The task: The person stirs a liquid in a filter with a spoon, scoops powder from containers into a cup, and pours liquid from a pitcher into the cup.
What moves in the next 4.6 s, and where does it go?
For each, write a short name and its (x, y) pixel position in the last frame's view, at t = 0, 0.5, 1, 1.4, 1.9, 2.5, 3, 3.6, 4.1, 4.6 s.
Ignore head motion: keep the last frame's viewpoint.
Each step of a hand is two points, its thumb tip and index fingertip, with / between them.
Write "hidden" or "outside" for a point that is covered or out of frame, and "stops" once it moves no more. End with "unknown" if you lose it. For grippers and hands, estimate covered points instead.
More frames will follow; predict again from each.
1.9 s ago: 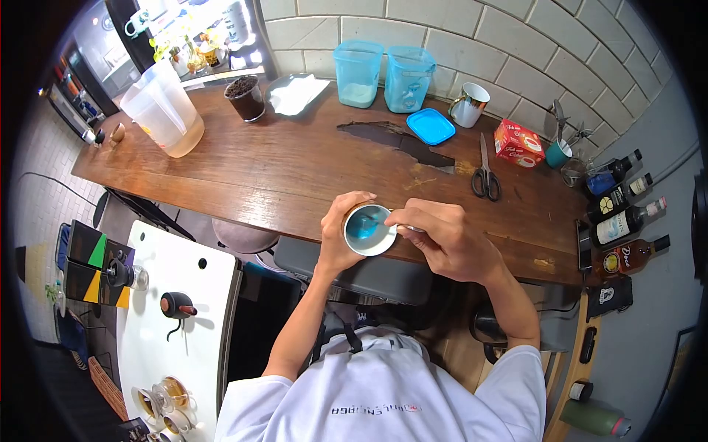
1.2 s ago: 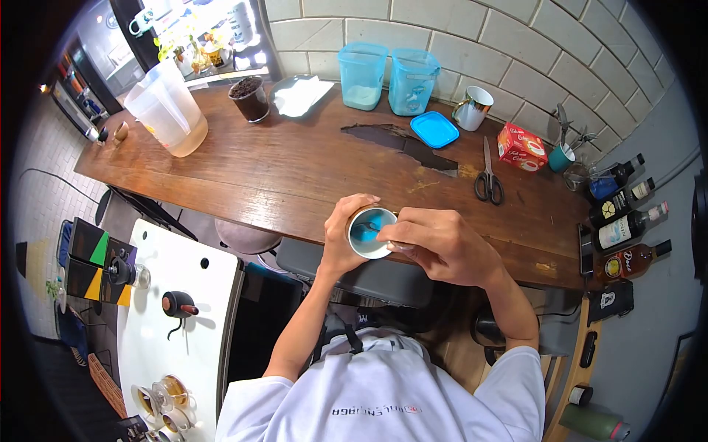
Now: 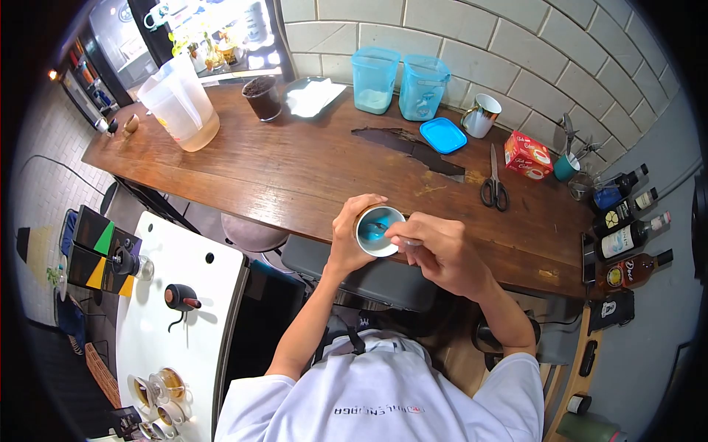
right hand: (398, 241)/(392, 234) (404, 241)/(395, 232) (404, 244)/(397, 233) (405, 242)/(394, 229) (406, 239)/(397, 229) (407, 251)/(399, 239) (404, 263)/(394, 249) (404, 260)/(395, 243) (403, 258)/(392, 242) (404, 247)/(396, 235)

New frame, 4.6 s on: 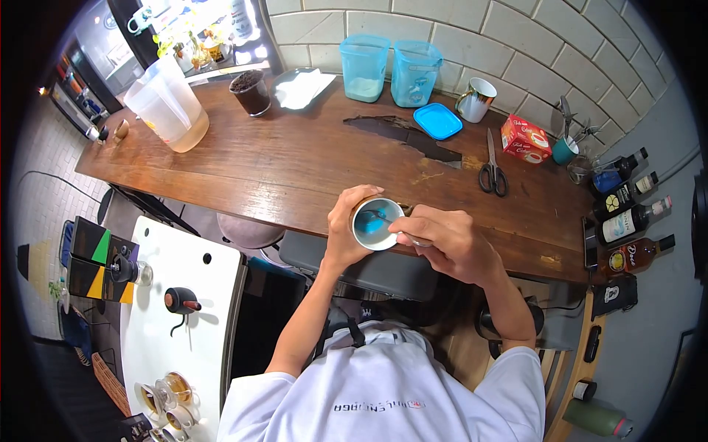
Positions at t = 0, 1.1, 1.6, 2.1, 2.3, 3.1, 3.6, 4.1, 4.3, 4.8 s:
right hand: (402, 240)/(393, 228) (403, 228)/(400, 216) (403, 224)/(395, 215) (402, 223)/(394, 212) (400, 225)/(399, 214) (402, 232)/(397, 220) (395, 242)/(388, 231) (395, 232)/(388, 223) stops

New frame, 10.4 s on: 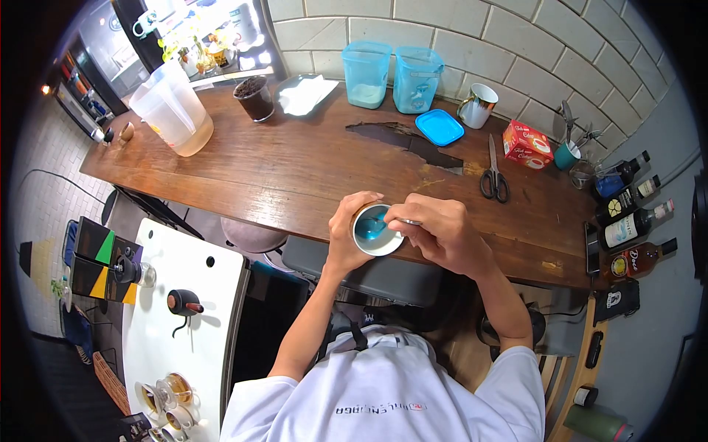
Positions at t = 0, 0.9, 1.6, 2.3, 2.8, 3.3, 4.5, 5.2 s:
metal spoon: (391, 221) (391, 219) (390, 221) (388, 217) (389, 220) (398, 222) (490, 180) (521, 89)
right hand: (394, 228)/(391, 218) (396, 227)/(394, 215) (394, 229)/(392, 217) (394, 228)/(388, 217) (392, 228)/(389, 215) (405, 230)/(403, 219) (565, 173)/(543, 172) (549, 85)/(539, 84)

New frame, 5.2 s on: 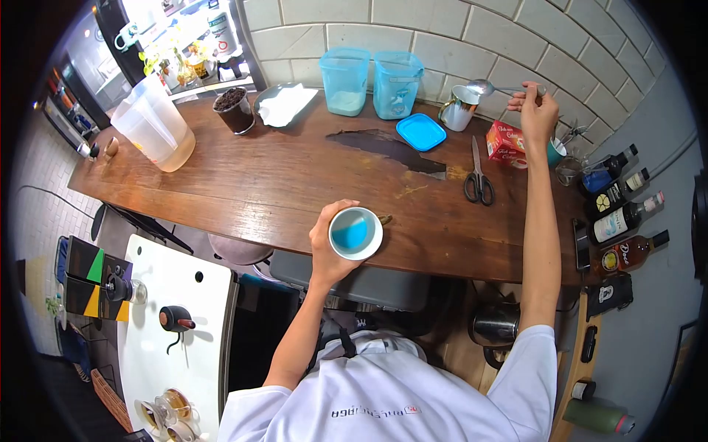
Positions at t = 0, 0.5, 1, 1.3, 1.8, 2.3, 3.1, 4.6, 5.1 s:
white cup with gold handle: (355, 233) (357, 235) (358, 235) (358, 235) (351, 240) (289, 323) outside outside outside
metal spoon: (503, 90) (485, 92) (479, 100) (480, 100) (479, 100) hidden hidden hidden hidden
left hand: (378, 242)/(350, 203) (375, 241)/(351, 204) (374, 242)/(351, 204) (375, 241)/(352, 204) (373, 247)/(343, 206) (308, 317)/(268, 297) outside outside outside
right hand: (532, 84)/(522, 84) (500, 78)/(493, 83) (488, 84)/(483, 91) (486, 87)/(484, 92) (468, 147)/(464, 132) (324, 327)/(306, 302) outside outside outside

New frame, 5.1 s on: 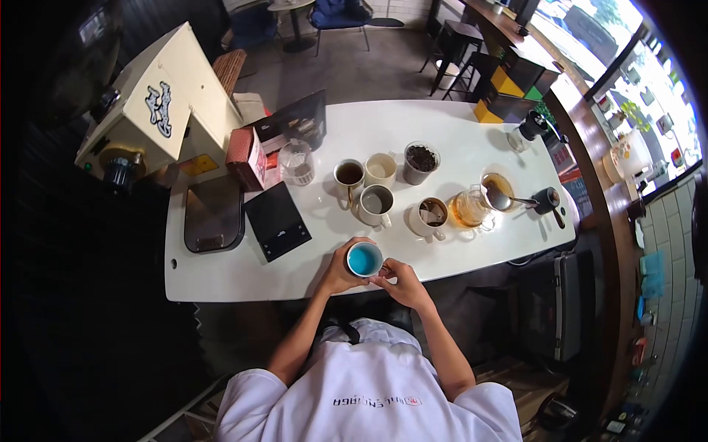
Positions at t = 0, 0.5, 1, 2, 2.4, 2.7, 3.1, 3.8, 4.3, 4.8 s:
white cup with gold handle: (364, 260) (369, 255) (415, 269) (603, 246) (614, 212) (610, 200) (610, 198) (627, 229) (631, 244) (631, 248)
translucent plastic pitcher: (627, 158) (627, 158) (627, 158) (627, 158) (627, 158) (628, 158) (633, 170) (666, 253) (659, 276) (660, 269)
left hand: (380, 283)/(373, 245) (382, 275)/(377, 241) (422, 296)/(424, 255) (603, 265)/(608, 240) (617, 230)/(618, 209) (613, 217)/(612, 198) (613, 214)/(612, 197) (627, 243)/(631, 222) (631, 258)/(636, 237) (630, 262)/(634, 241)
right hand: (368, 280)/(379, 275) (374, 272)/(386, 270) (418, 289)/(430, 292) (631, 259)/(629, 256) (644, 188)/(644, 189) (643, 163)/(638, 165) (654, 173)/(647, 177) (686, 259)/(679, 269) (674, 281)/(669, 289) (671, 271)/(670, 285)

